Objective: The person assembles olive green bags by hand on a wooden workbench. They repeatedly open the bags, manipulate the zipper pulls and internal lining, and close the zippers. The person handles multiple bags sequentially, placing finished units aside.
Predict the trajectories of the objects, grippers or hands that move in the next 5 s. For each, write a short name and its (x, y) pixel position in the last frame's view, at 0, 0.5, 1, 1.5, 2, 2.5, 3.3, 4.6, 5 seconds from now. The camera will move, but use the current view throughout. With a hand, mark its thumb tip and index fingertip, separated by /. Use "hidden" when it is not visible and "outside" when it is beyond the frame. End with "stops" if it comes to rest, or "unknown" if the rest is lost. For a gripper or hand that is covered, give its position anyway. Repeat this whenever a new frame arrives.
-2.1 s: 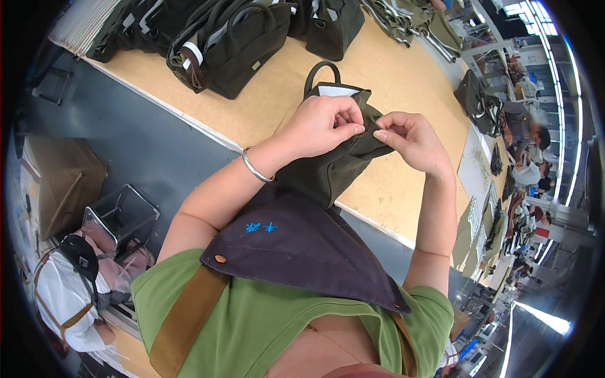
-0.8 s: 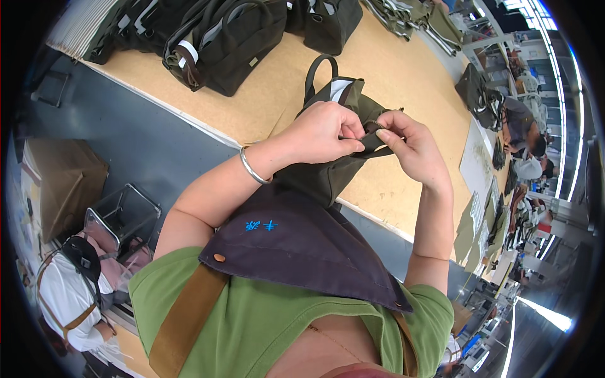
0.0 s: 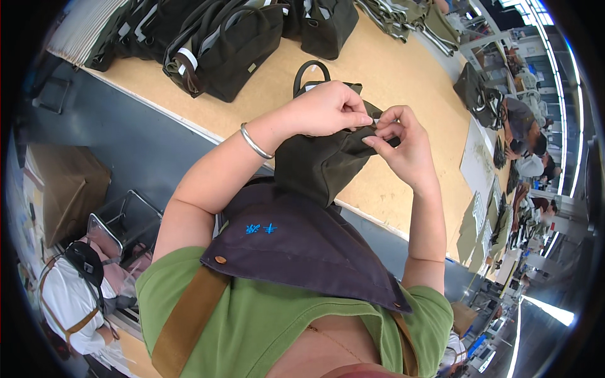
left hand: (366, 124)/(360, 125) (364, 118)/(355, 118) (372, 123)/(366, 122) (355, 167)/(357, 160) (344, 155)/(343, 146) (339, 152)/(336, 144) (350, 148)/(344, 140) (349, 147)/(340, 139) (349, 147)/(339, 141)
right hand: (368, 141)/(382, 123) (366, 145)/(376, 128) (368, 143)/(370, 121) (370, 131)/(370, 129) (359, 145)/(356, 141) (358, 145)/(355, 143) (369, 141)/(368, 138) (372, 145)/(366, 143) (371, 145)/(367, 144)

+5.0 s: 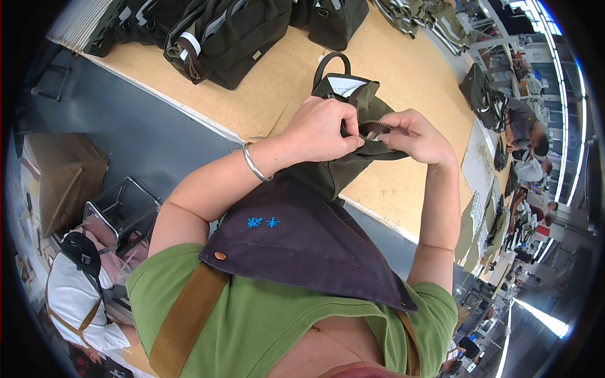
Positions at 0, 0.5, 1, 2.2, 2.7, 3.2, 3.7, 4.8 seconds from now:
left hand: (356, 142)/(346, 135) (359, 143)/(351, 138) (351, 150)/(344, 138) (364, 123)/(363, 112) (365, 122)/(364, 116) (363, 125)/(365, 122) (362, 128)/(364, 124) (372, 148)/(367, 139)
right hand: (379, 141)/(374, 140) (376, 148)/(373, 140) (373, 147)/(369, 142) (373, 138)/(381, 115) (379, 135)/(385, 131) (377, 134)/(385, 134) (376, 134)/(383, 130) (385, 138)/(399, 126)

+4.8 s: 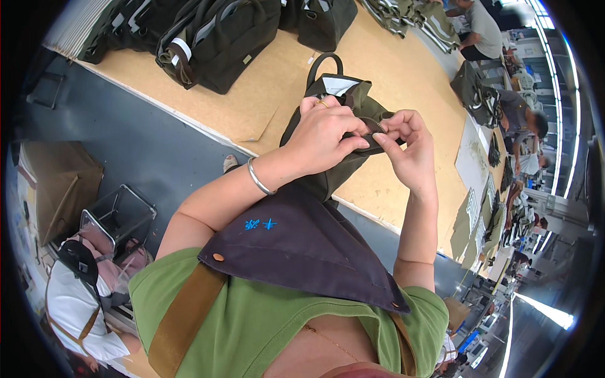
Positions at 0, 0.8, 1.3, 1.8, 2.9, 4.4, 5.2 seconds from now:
left hand: (363, 146)/(357, 138) (357, 144)/(352, 139) (357, 148)/(353, 140) (360, 149)/(354, 141) (355, 116)/(352, 112) (364, 117)/(357, 113) (360, 147)/(351, 140)
right hand: (375, 136)/(389, 123) (369, 142)/(376, 132) (369, 140)/(373, 138) (369, 142)/(376, 136) (371, 133)/(377, 128) (370, 129)/(380, 122) (372, 136)/(379, 120)

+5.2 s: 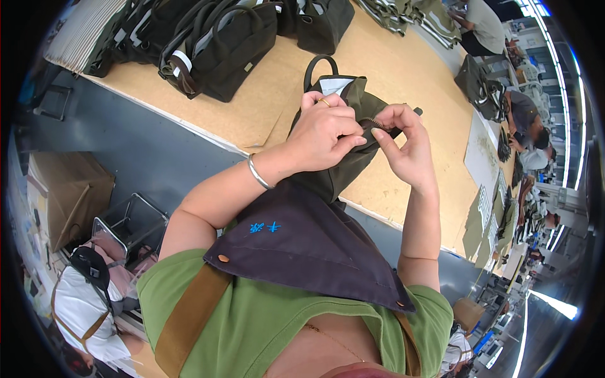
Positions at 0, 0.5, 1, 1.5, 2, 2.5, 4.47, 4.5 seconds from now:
olive green zippered bag: (340, 138) (336, 142) (344, 141) (343, 139) (334, 132) (343, 116) (365, 147) (366, 147)
left hand: (360, 147)/(351, 141) (350, 150)/(349, 144) (355, 165)/(357, 157) (354, 167)/(360, 165) (322, 154)/(324, 139) (342, 163)/(355, 151) (353, 149)/(358, 136) (350, 150)/(356, 135)
right hand: (372, 135)/(378, 119) (364, 150)/(368, 124) (370, 160)/(382, 142) (369, 168)/(373, 149) (352, 158)/(343, 133) (388, 161)/(378, 159) (370, 153)/(367, 146) (369, 153)/(366, 147)

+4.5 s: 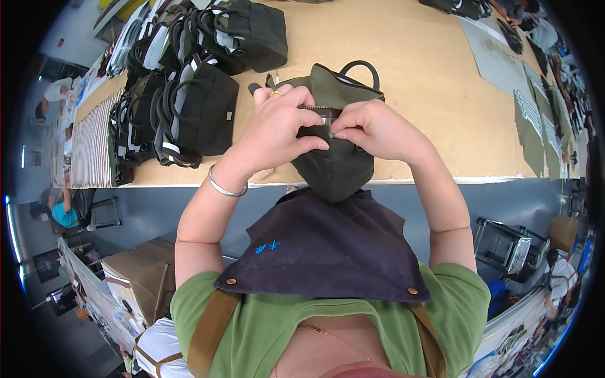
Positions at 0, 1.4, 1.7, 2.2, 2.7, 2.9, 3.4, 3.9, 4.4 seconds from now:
olive green zippered bag: (333, 132) (332, 134) (331, 133) (326, 134) (322, 135) (320, 135) (319, 133) (315, 134) (315, 135)
left hand: (318, 145)/(315, 129) (317, 151)/(313, 134) (315, 152)/(312, 137) (312, 135)/(304, 129) (315, 132)/(309, 126) (316, 130)/(310, 125) (319, 127)/(311, 122) stops
right hand: (341, 135)/(335, 131) (343, 147)/(335, 145) (333, 153)/(334, 153) (339, 144)/(341, 131) (339, 124)/(343, 123) (340, 120)/(342, 118) (337, 119)/(336, 115) (333, 123)/(336, 119) (333, 121)/(333, 115)

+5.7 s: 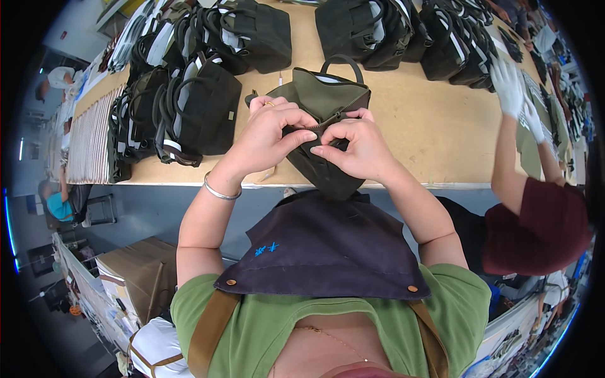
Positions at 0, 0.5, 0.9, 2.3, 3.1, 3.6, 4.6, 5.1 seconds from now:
olive green zippered bag: (327, 132) (326, 132) (327, 134) (317, 129) (301, 143) (300, 145) (290, 151) (292, 150)
left hand: (309, 137)/(307, 132) (307, 135)/(303, 130) (314, 143)/(310, 135) (308, 125)/(302, 120) (268, 124)/(263, 115) (301, 146)/(296, 139) (286, 145)/(286, 143) (289, 148)/(289, 144)
right hand: (317, 152)/(326, 150) (320, 150)/(327, 142) (327, 132)/(324, 133) (321, 124)/(318, 124) (338, 132)/(320, 122) (329, 128)/(324, 128) (318, 139)/(307, 135) (304, 143)/(307, 139)

